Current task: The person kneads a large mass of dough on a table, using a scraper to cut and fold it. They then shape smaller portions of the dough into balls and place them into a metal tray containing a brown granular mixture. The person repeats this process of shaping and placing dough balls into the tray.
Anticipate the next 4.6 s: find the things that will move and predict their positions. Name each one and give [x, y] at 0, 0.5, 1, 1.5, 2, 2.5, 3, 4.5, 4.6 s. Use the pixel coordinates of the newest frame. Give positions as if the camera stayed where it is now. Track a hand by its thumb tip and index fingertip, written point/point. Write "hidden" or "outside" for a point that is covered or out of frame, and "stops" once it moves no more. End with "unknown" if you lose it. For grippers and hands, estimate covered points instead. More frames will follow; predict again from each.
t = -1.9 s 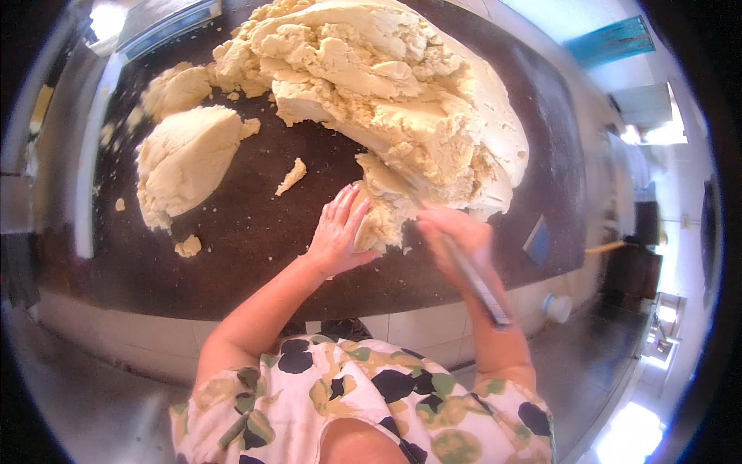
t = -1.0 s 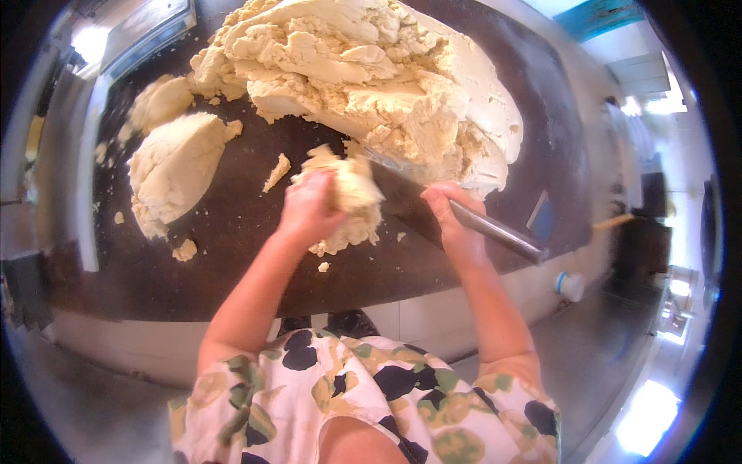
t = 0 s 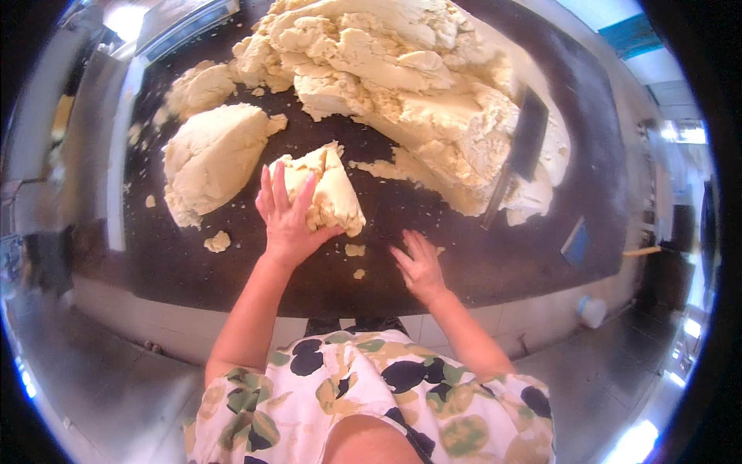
cut portion of pale dough: [322, 191] [307, 168] [299, 164] [315, 198] [334, 250] [340, 198] [338, 233] [318, 182] [320, 179]
small dough scrap: [217, 241] [217, 241] [217, 241] [217, 241] [217, 241] [217, 241] [217, 241] [232, 241] hidden
left hand: [336, 226]/[314, 177] [329, 201]/[292, 146] [321, 183]/[294, 140] [309, 218]/[278, 181] [341, 281]/[326, 264] [336, 222]/[309, 178] [335, 263]/[319, 240] [240, 237]/[229, 231] [249, 228]/[242, 221]
right hand: [405, 262]/[397, 247] [320, 157]/[327, 137] [308, 138]/[307, 128] [344, 169]/[333, 161] [341, 274]/[335, 254] [357, 148]/[353, 132] [350, 170]/[341, 155] [346, 214]/[339, 146] [346, 212]/[338, 144]

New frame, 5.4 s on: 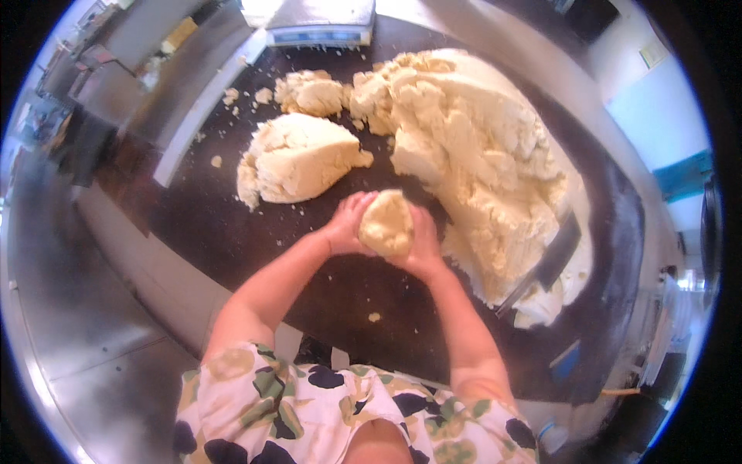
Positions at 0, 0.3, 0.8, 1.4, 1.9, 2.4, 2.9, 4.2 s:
cut portion of pale dough: [386, 224] [374, 246] [208, 51] [106, 24] hidden hidden hidden hidden
small crumbly dough scrap: [231, 96] [231, 96] [231, 96] [231, 96] [231, 96] [231, 96] [233, 94] [245, 48]
left hand: [373, 254]/[375, 193] [371, 268]/[365, 221] [158, 102]/[202, 63] [156, 147]/[174, 138] [155, 278]/[162, 278] [123, 290]/[125, 289] [145, 259]/[147, 255] [143, 254]/[143, 251]
right hand: [388, 256]/[409, 207] [381, 272]/[391, 225] [182, 154]/[182, 66] [296, 217]/[310, 200] [235, 200]/[247, 189] [243, 162]/[246, 151] [250, 110]/[242, 100] [251, 49]/[265, 43]

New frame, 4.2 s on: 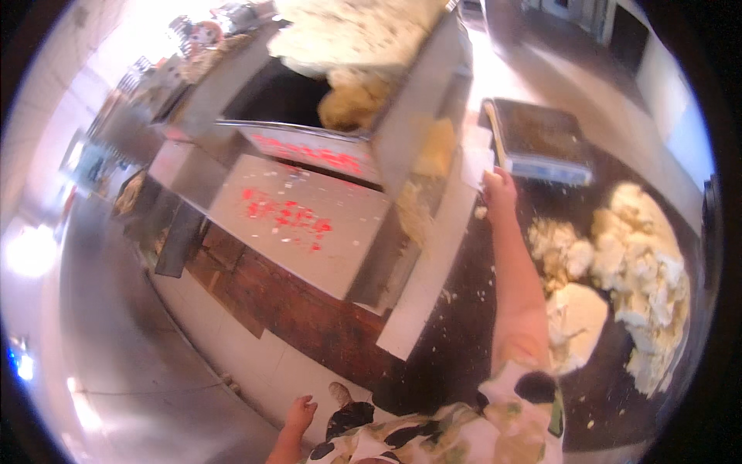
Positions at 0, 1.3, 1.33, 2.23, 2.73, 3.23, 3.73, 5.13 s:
left hand: [316, 403]/[310, 395] [234, 369]/[236, 368] [234, 369]/[236, 368] [162, 86]/[163, 80] [179, 86]/[183, 82] [177, 86]/[182, 83] [173, 89]/[175, 86] [168, 91]/[170, 90]
right hand: [487, 174]/[495, 165] [361, 44]/[356, 31] [356, 41]/[349, 28] [354, 7]/outside [401, 50]/[415, 15] [384, 78]/[427, 65] [336, 121]/[361, 103] [222, 43]/[245, 35]

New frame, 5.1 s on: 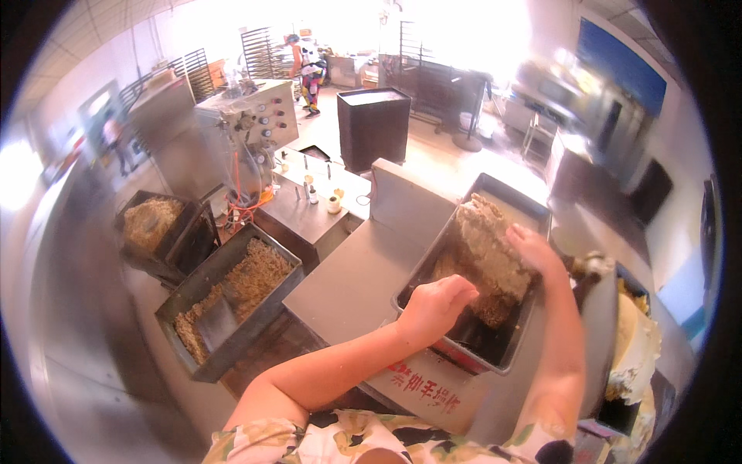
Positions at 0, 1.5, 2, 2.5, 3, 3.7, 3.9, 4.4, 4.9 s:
left hand: [473, 294]/[469, 290] [510, 264]/[519, 259] [499, 257]/[502, 258] [499, 282]/[502, 275] [496, 302]/[505, 294] [501, 206]/[491, 213] [493, 220]/[480, 222] [464, 301]/[470, 290] [454, 279]/[456, 283]
right hand: [508, 230]/[515, 224] [543, 269]/[525, 263] [554, 266]/[527, 256] [573, 273]/[538, 248] [567, 283]/[544, 265] [511, 312]/[497, 314] [503, 309]/[489, 312] [504, 300]/[497, 278] [422, 302]/[406, 274]

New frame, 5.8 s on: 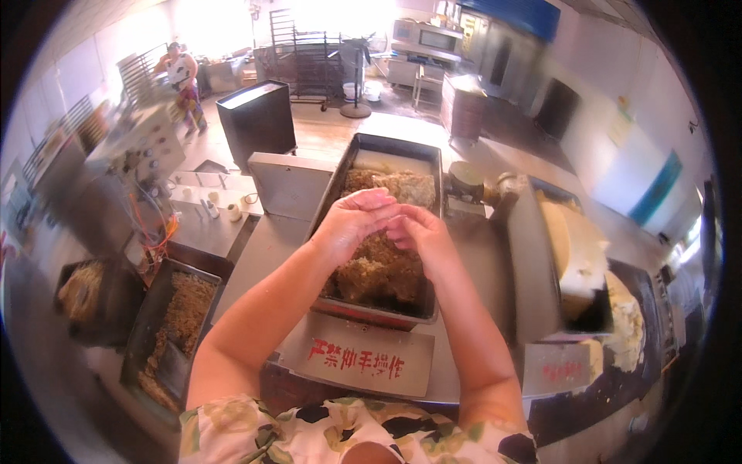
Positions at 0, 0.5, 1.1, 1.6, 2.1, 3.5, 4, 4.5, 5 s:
left hand: [383, 208]/[388, 193] [366, 188]/[381, 191] [385, 204]/[386, 201] [388, 227]/[384, 223] [380, 227]/[384, 222] [424, 187]/[426, 187] [384, 182]/[404, 173] [429, 219]/[428, 173] [362, 241]/[365, 216]
right hand: [406, 218]/[396, 209] [417, 204]/[402, 203] [420, 212]/[406, 208] outside/[95, 459] [367, 219]/[356, 214] [435, 197]/[413, 186] [400, 177]/[404, 157] [423, 167]/[384, 165] [422, 376]/[442, 353]

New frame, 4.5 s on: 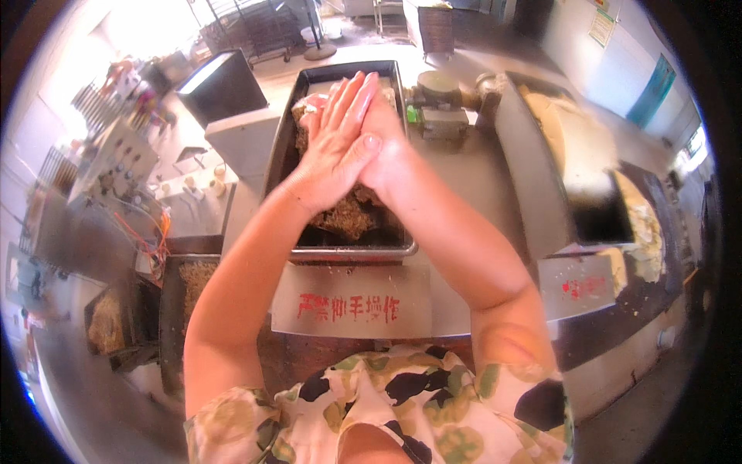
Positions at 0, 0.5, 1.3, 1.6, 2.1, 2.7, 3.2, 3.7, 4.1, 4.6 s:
left hand: [378, 131]/[373, 81] [328, 177]/[325, 149] [306, 172]/[308, 150] [340, 169]/[340, 149] [342, 177]/[338, 155] [344, 182]/[343, 158] [345, 183]/[346, 162] [351, 183]/[352, 165] [333, 180]/[337, 166] [324, 180]/[327, 170]
right hand: [372, 78]/[333, 89] [436, 308]/[453, 280] [478, 237]/[503, 227] [511, 245]/[534, 245] [457, 103]/[473, 99] [468, 109]/[481, 109] [483, 98]/[493, 102] [528, 197]/[533, 201] [433, 192]/[436, 175] [498, 192]/[467, 176]

